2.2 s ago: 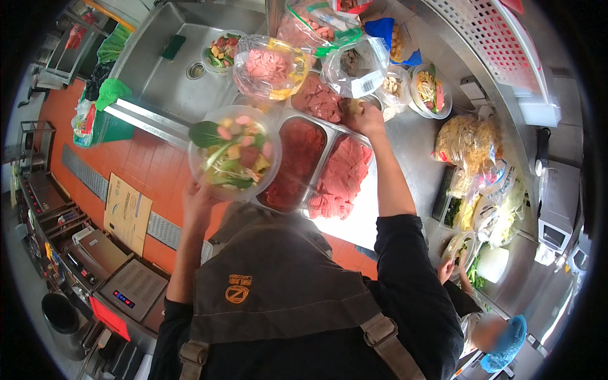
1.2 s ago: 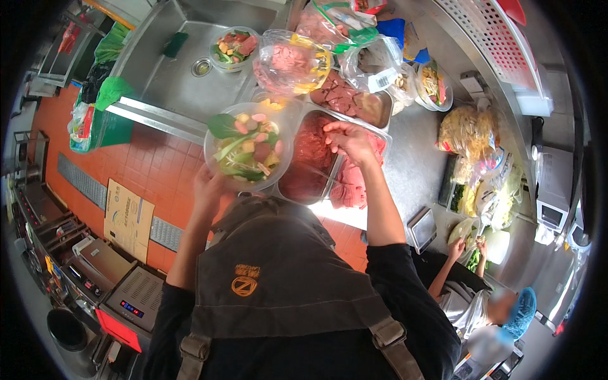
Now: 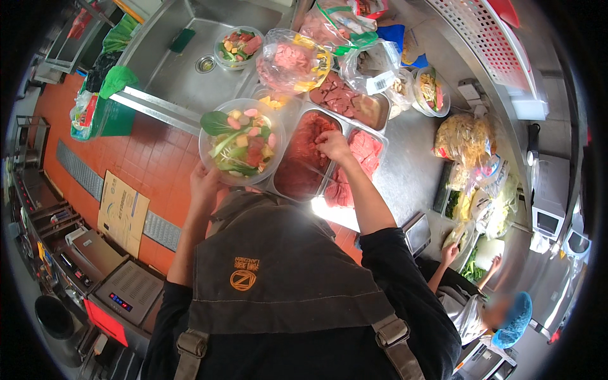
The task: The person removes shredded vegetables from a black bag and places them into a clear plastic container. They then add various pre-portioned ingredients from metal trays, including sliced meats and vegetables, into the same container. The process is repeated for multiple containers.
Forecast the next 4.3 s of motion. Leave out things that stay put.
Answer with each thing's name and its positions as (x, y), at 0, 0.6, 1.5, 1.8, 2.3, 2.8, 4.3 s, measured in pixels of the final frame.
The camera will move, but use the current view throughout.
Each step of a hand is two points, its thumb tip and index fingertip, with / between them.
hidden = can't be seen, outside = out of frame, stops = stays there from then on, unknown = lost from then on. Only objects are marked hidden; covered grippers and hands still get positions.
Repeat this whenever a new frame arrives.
clear plastic bowl with bok choy, sausages and meat: (242, 142) (246, 138) (255, 134) (259, 134) (193, 134) (201, 148) (259, 135)
first piece of red raw meat: (257, 144) (260, 141) (270, 138) (276, 139) (207, 133) (215, 145) (270, 145)
second piece of red raw meat: hidden (321, 143) (324, 116) (278, 117) (209, 113) (217, 125) (283, 122)
yellow food piece: hidden hidden hidden hidden hidden (265, 131) (282, 140)
left hand: (219, 162)/(224, 158) (223, 158)/(227, 153) (231, 157)/(233, 143) (235, 155)/(237, 143) (175, 162)/(179, 156) (184, 173)/(187, 166) (231, 152)/(233, 144)
right hand: (316, 148)/(316, 147) (319, 148)/(320, 145) (325, 121)/(322, 110) (288, 125)/(284, 110) (308, 133)/(306, 126) (264, 130)/(267, 123) (364, 138)/(367, 138)

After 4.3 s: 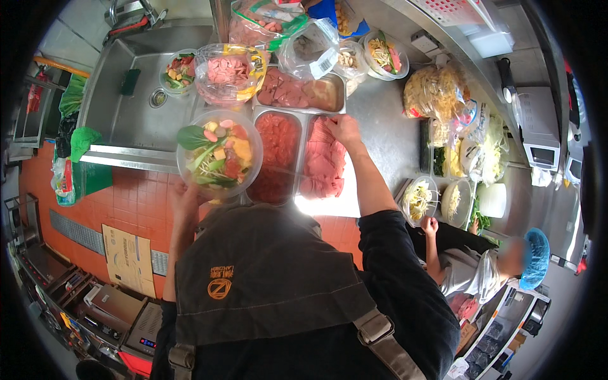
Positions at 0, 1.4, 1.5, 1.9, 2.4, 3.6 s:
clear plastic bowl with bok choy, sausages and meat: (219, 154) (238, 150) (240, 150) (230, 148) (173, 131) (191, 54)
second piece of red raw meat: (238, 134) (256, 125) (259, 126) (251, 126) (187, 108) hidden
yellow food piece: (243, 151) (260, 137) (261, 136) (253, 138) (190, 126) hidden
pink luncheon meat slices: (328, 126) (241, 173) (240, 177) (222, 179) (165, 146) hidden
left hand: (198, 179)/(199, 170) (219, 180)/(219, 166) (221, 180)/(219, 167) (211, 180)/(210, 168) (163, 161)/(165, 149) (176, 108)/(176, 101)
right hand: (328, 122)/(331, 122) (252, 155)/(248, 147) (250, 161)/(246, 154) (236, 172)/(232, 169) (187, 117)/(182, 105) (343, 169)/(344, 155)

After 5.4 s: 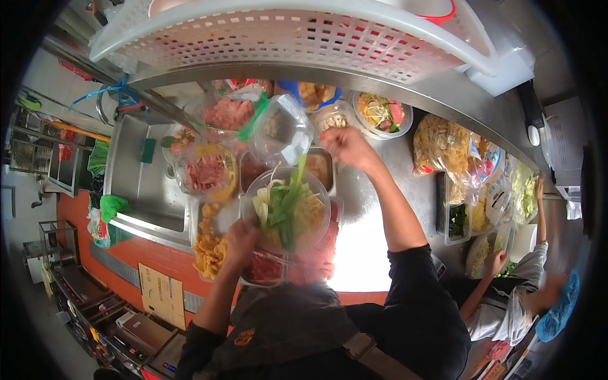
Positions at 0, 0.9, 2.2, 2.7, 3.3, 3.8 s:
clear plastic bowl with greens and bean sprouts: (286, 209) (258, 202) (214, 225) (207, 223) (207, 219) (207, 231)
left hand: (255, 231)/(258, 220) (232, 228)/(231, 215) (191, 253)/(196, 238) (190, 252)/(195, 236) (191, 247)/(195, 230) (192, 258)/(196, 243)
right hand: (322, 149)/(320, 147) (306, 73)/(311, 70) (254, 67)/(258, 62) (256, 54)/(260, 47) (220, 116)/(218, 111) (217, 109)/(224, 106)

